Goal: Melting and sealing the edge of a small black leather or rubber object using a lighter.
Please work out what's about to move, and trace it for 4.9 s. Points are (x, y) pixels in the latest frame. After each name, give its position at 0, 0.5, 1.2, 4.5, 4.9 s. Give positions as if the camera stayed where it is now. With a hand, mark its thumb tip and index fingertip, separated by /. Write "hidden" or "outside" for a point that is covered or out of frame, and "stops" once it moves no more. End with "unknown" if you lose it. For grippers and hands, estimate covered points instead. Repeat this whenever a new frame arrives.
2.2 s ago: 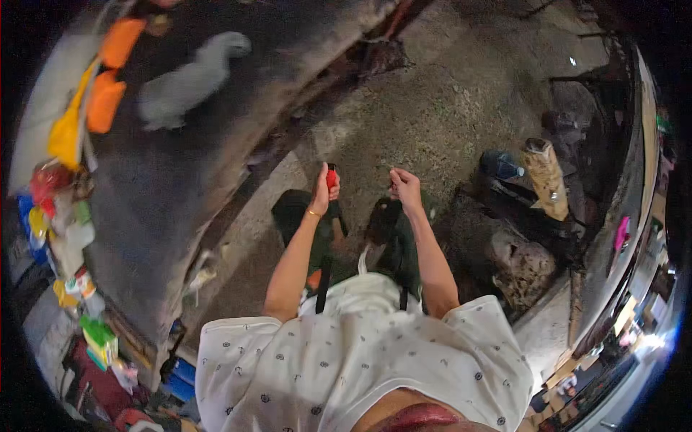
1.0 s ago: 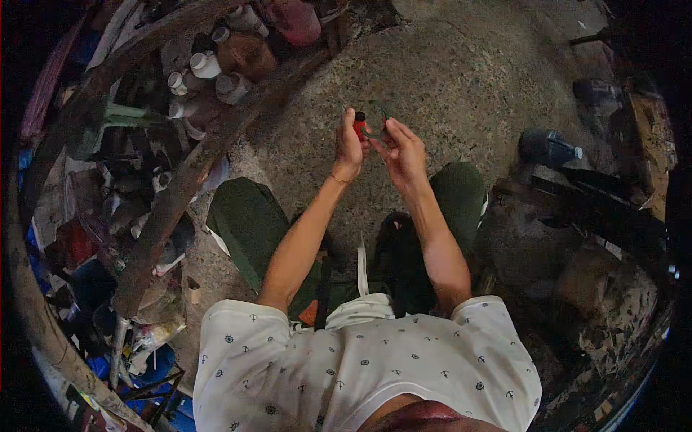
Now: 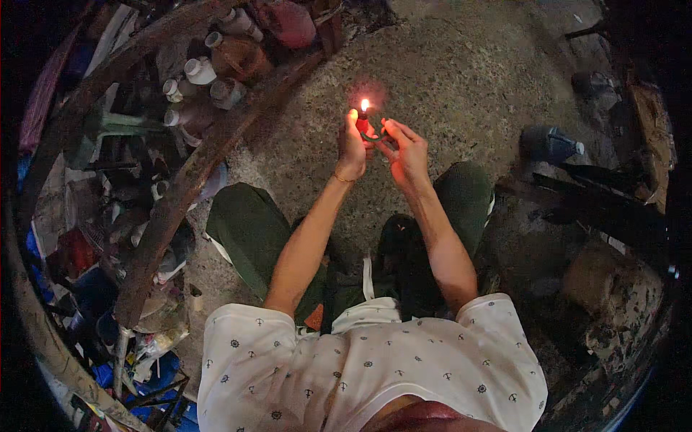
red lighter: (362, 124) (363, 123) (290, 106) hidden hidden
left hand: (349, 108)/(365, 130) (348, 105)/(366, 132) (268, 99)/(296, 106) unknown
right hand: (392, 123)/(386, 120) (393, 122)/(387, 119) (392, 120)/(392, 115) (381, 115)/(379, 109) (374, 120)/(372, 115)

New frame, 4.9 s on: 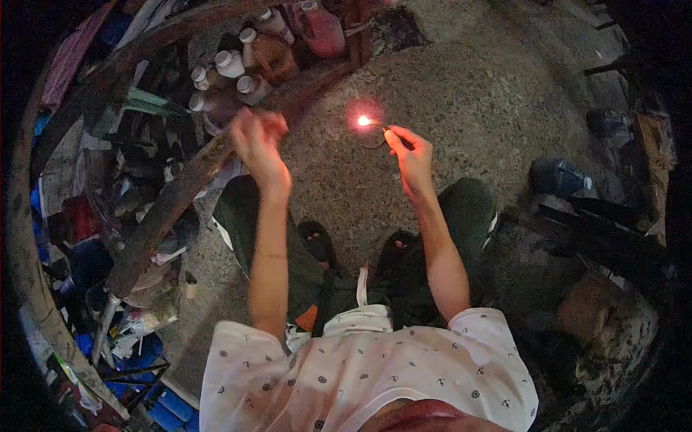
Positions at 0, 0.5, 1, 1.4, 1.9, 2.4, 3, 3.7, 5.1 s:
small black curved piece: (385, 133) (382, 137) (376, 137) (367, 149) stops
left hand: (255, 119)/(257, 111) (367, 205)/(361, 212) (332, 84)/(344, 96) (398, 122)/(383, 141) (401, 146)/(374, 152) (396, 151)/(378, 153) (399, 144)/(376, 151) (397, 145)/(379, 148) (397, 144)/(382, 143)
right hand: (387, 133)/(385, 128) (384, 136)/(384, 134) (382, 135)/(381, 131) (371, 147)/(373, 141) (367, 155)/(370, 150) stops

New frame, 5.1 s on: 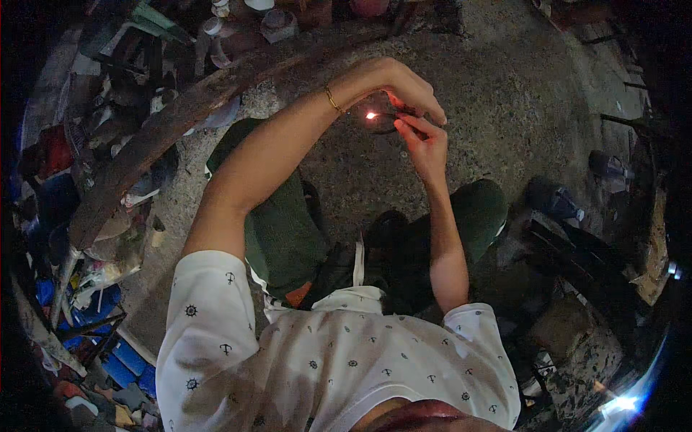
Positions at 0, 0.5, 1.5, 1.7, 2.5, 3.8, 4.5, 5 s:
red lighter: hidden hidden hidden hidden (268, 126) (273, 148) (273, 154) (230, 146)
small black curved piece: (394, 121) (392, 123) (426, 81) (435, 92) (307, 104) (279, 147) (283, 145) (285, 142)
right hand: (398, 124)/(400, 119) (398, 126)/(399, 121) (432, 86)/(422, 82) (444, 91)/(434, 87) (314, 92)/(310, 94) (273, 135)/(274, 137) (282, 136)/(283, 138) (288, 137)/(290, 138)

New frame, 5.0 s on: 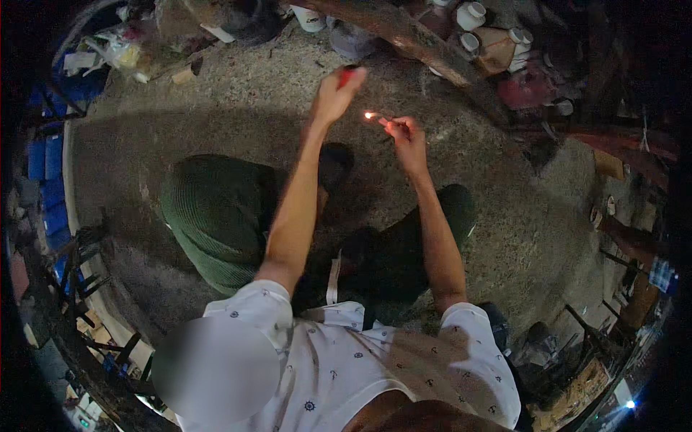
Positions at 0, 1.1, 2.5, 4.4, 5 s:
red lighter: (345, 77) (401, 105) (398, 108) hidden hidden
small black curved piece: (384, 122) (372, 124) (370, 128) (396, 118) (363, 120)
left hand: (364, 68)/(354, 82) (414, 133)/(374, 121) (407, 135)/(384, 114) (638, 94)/(632, 66) (418, 122)/(389, 111)
right hand: (392, 121)/(390, 123) (378, 128)/(377, 124) (375, 132)/(377, 124) (392, 116)/(395, 115) (373, 123)/(372, 118)

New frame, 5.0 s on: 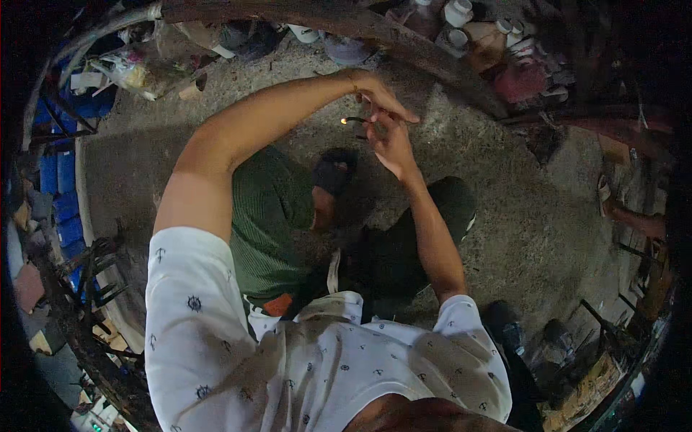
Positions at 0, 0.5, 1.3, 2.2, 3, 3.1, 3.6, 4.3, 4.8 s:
small black curved piece: (364, 124) (370, 125) (371, 125) (366, 123) (373, 125) (372, 125) (379, 124) stops
left hand: (417, 123)/(391, 114) (410, 128)/(389, 121) (413, 128)/(377, 122) (412, 123)/(373, 124) (418, 128)/(376, 122) (417, 127)/(375, 121) (421, 119)/(397, 129) (427, 124)/(398, 136) (422, 125)/(399, 138)
right hand: (375, 126)/(373, 122) (373, 127)/(374, 124) (371, 126)/(374, 122) (371, 123)/(373, 123) (376, 124)/(378, 122) (375, 125)/(377, 121) (385, 125)/(387, 123) (391, 124)/(391, 121) (391, 126)/(392, 122)

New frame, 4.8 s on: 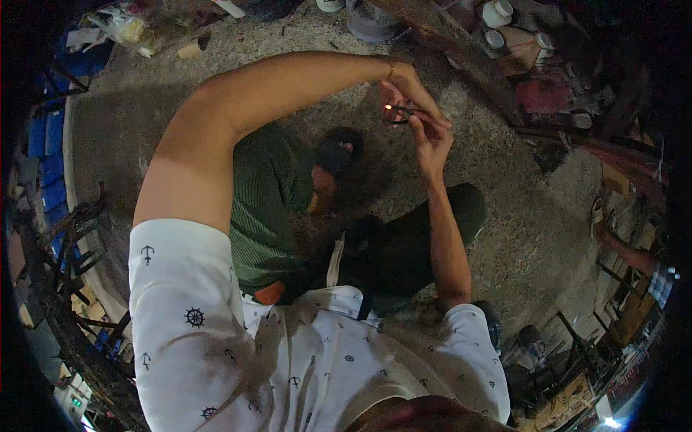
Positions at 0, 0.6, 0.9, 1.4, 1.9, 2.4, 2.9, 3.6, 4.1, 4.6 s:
small black curved piece: (407, 113) (411, 118) (413, 119) (413, 119) (411, 120) (412, 126) (420, 163) (448, 176) (515, 165) (524, 162)
left hand: (448, 124)/(418, 131) (451, 143)/(429, 119) (451, 145)/(428, 114) (452, 144)/(431, 125) (452, 140)/(436, 104) (452, 139)/(423, 114) (487, 47)/(458, 55) (470, 76)/(447, 70) unknown
right hand: (417, 119)/(416, 114) (422, 122)/(427, 112) (421, 123)/(428, 112) (423, 121)/(429, 110) (421, 124)/(422, 117) (423, 129)/(418, 127) (433, 151)/(428, 141) (466, 166)/(452, 154) (524, 173)/(523, 162) (521, 168)/(518, 163)

